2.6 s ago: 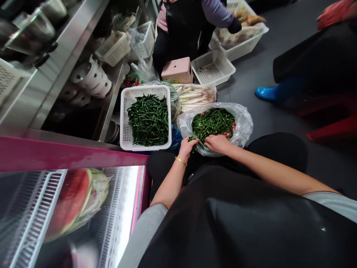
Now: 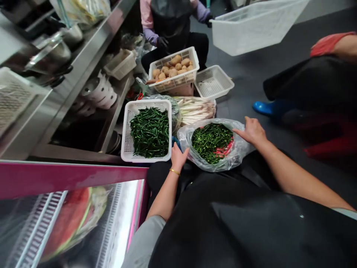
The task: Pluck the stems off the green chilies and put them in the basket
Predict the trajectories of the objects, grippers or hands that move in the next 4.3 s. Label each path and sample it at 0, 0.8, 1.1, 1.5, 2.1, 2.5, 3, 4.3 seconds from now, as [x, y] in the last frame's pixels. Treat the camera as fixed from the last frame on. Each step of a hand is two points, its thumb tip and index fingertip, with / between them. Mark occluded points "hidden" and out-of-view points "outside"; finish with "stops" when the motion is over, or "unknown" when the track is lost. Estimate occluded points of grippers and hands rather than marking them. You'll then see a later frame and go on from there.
clear plastic bag of green chilies: [215, 144] [219, 136] [229, 125] [230, 136] [232, 140] [229, 141] stops
left hand: [190, 148]/[179, 142] [184, 134]/[186, 136] [199, 114]/[201, 115] [199, 131]/[191, 123] [203, 131]/[199, 122] [224, 142]/[223, 140] [210, 139]/[210, 139] [216, 143]/[217, 145]

